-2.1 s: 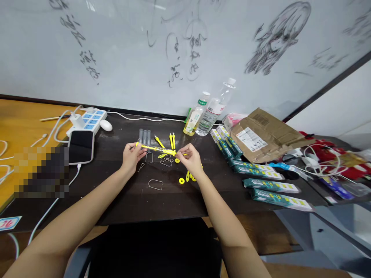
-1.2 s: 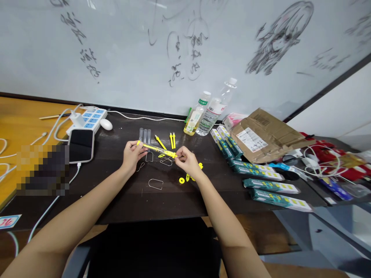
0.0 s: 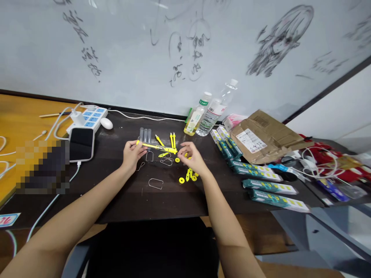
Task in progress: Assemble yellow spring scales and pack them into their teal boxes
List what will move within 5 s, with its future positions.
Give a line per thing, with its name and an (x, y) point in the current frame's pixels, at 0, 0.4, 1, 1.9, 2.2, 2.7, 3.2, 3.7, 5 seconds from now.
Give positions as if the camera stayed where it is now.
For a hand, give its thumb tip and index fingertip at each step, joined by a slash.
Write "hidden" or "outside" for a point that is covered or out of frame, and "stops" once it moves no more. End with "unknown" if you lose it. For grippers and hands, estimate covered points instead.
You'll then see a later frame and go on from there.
yellow spring scale with clear tube: (157, 147) (156, 146) (155, 146) (139, 131) (154, 146) (157, 148) stops
small yellow end cap: hidden hidden hidden hidden (186, 149) (179, 153) (178, 153) stops
left hand: (142, 142)/(138, 142) (141, 142)/(137, 142) (141, 142)/(137, 142) (123, 132)/(120, 134) (139, 140)/(134, 141) (142, 142)/(138, 143) stops
right hand: (181, 155)/(182, 147) (182, 159)/(180, 157) (194, 157)/(195, 158) (199, 158)/(199, 158) (184, 151)/(188, 149) (176, 155)/(180, 152) (179, 151)/(181, 152) (178, 151)/(180, 154) (178, 152)/(179, 156)

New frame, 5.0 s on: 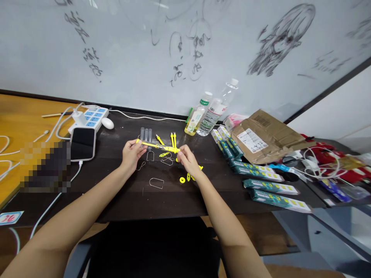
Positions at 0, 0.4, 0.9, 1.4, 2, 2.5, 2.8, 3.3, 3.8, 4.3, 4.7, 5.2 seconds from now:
left hand: (142, 140)/(138, 141) (142, 141)/(139, 142) (142, 141)/(140, 142) (142, 142)/(140, 142) (144, 142)/(141, 142) (144, 141)/(141, 142) (144, 142)/(141, 142) (145, 142)/(142, 143) (145, 142)/(141, 143) (144, 142)/(141, 139) (144, 141)/(141, 139) (149, 144)/(143, 137)
right hand: (179, 152)/(180, 156) (180, 151)/(181, 157) (179, 152)/(180, 155) (179, 151)/(180, 156) (180, 151)/(180, 161) (180, 151)/(180, 157) (180, 150)/(181, 161) (181, 150)/(181, 163) (181, 150)/(182, 162) (176, 153)/(179, 152) (174, 155)/(178, 152) (180, 150)/(182, 147)

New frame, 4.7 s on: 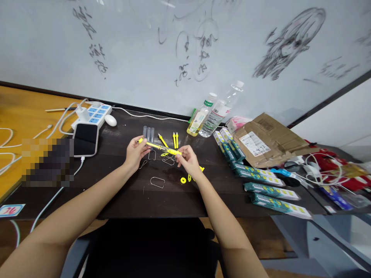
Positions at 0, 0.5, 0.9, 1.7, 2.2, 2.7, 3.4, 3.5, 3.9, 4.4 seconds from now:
yellow spring scale with clear tube: (160, 148) (164, 146) (164, 147) (176, 154) (183, 155) (185, 154) (182, 155) stops
small yellow end cap: (180, 154) (186, 148) (185, 149) (188, 144) (200, 139) (200, 139) (197, 139) (196, 139) stops
left hand: (147, 140)/(144, 137) (152, 142)/(146, 135) (153, 143)/(148, 137) (169, 166)/(165, 168) (171, 166)/(171, 169) (172, 172)/(167, 173) (169, 172)/(164, 172) (169, 172)/(167, 171) (172, 168)/(170, 171) (171, 168)/(167, 171)
right hand: (177, 155)/(180, 152) (183, 150)/(184, 147) (183, 150)/(185, 147) (187, 147)/(186, 141) (194, 144)/(198, 135) (195, 145)/(202, 140) (193, 145)/(198, 140) stops

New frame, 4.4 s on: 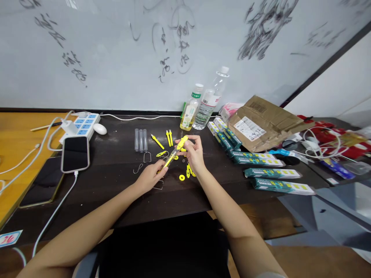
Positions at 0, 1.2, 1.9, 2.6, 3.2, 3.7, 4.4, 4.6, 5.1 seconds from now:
yellow spring scale with clear tube: (174, 153) (143, 139) (122, 132) (154, 144) (162, 156) (160, 165) (156, 166) stops
small yellow end cap: (185, 137) (144, 118) (114, 108) (162, 127) (173, 140) (170, 147) (165, 148) stops
metal wire handle loop: (157, 185) (157, 185) (157, 185) (158, 186) (167, 155) (168, 159) (164, 161) (166, 160) (167, 160)
left hand: (167, 168)/(164, 172) (143, 147)/(146, 144) (124, 140)/(127, 134) (152, 153)/(153, 149) (162, 160)/(161, 160) (164, 161)/(160, 166) (163, 163)/(160, 161) (162, 161)/(163, 161) (164, 162)/(165, 162)
right hand: (187, 142)/(188, 139) (161, 168)/(161, 167) (138, 172)/(134, 169) (156, 183)/(148, 183) (175, 154)/(179, 152) (170, 161)/(172, 155) (167, 155)/(169, 159) stops

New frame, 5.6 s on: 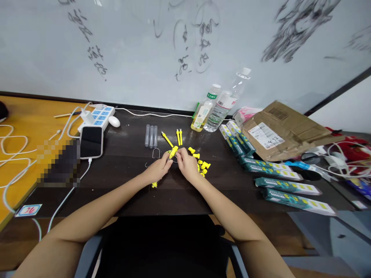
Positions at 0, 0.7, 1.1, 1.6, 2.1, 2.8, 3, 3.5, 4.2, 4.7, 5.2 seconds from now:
small yellow end cap: (176, 148) (173, 146) (175, 146) (176, 146) (177, 145) (175, 143) (176, 144) (178, 148) (180, 155) (180, 155) (181, 152)
metal wire handle loop: (176, 158) (177, 154) (179, 154) (181, 151) (182, 149) (178, 154) (178, 153) (178, 155) (181, 154) (176, 160) (173, 163)
left hand: (173, 162)/(173, 161) (170, 155)/(175, 159) (170, 155)/(176, 161) (168, 154)/(175, 160) (167, 153)/(173, 159) (170, 154)/(172, 157) (171, 153)/(173, 159) (170, 155)/(170, 166) (174, 157)/(176, 168) (175, 162)/(173, 168) (173, 163)/(173, 163)
right hand: (177, 154)/(176, 155) (176, 153)/(176, 154) (177, 152)/(177, 155) (177, 152)/(179, 156) (178, 151)/(178, 154) (178, 153)/(177, 156) (177, 154)/(176, 161) (179, 152)/(176, 146) (181, 153)/(180, 152) (179, 154)/(177, 155) (180, 155)/(176, 151)

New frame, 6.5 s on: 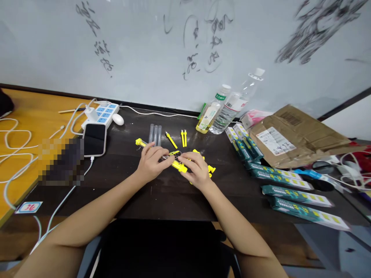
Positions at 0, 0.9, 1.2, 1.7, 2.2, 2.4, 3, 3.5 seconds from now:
yellow spring scale with clear tube: (162, 155) (186, 158) (192, 158) (194, 159) (195, 158) (195, 158) (198, 155) (202, 157)
small yellow end cap: (184, 169) (201, 140) (205, 139) (206, 139) (208, 139) (207, 140) (212, 139) (215, 139)
left hand: (167, 157)/(172, 159) (179, 163)/(184, 166) (183, 174)/(188, 172) (185, 177)/(188, 170) (184, 181)/(188, 166) (185, 182)/(188, 164) (186, 175)/(189, 178) (188, 184)/(194, 181)
right hand: (181, 168)/(178, 158) (198, 144)/(191, 142) (203, 142)/(196, 140) (204, 142)/(197, 142) (207, 142)/(200, 141) (206, 143)/(199, 142) (211, 141)/(204, 139) (216, 141)/(206, 136)

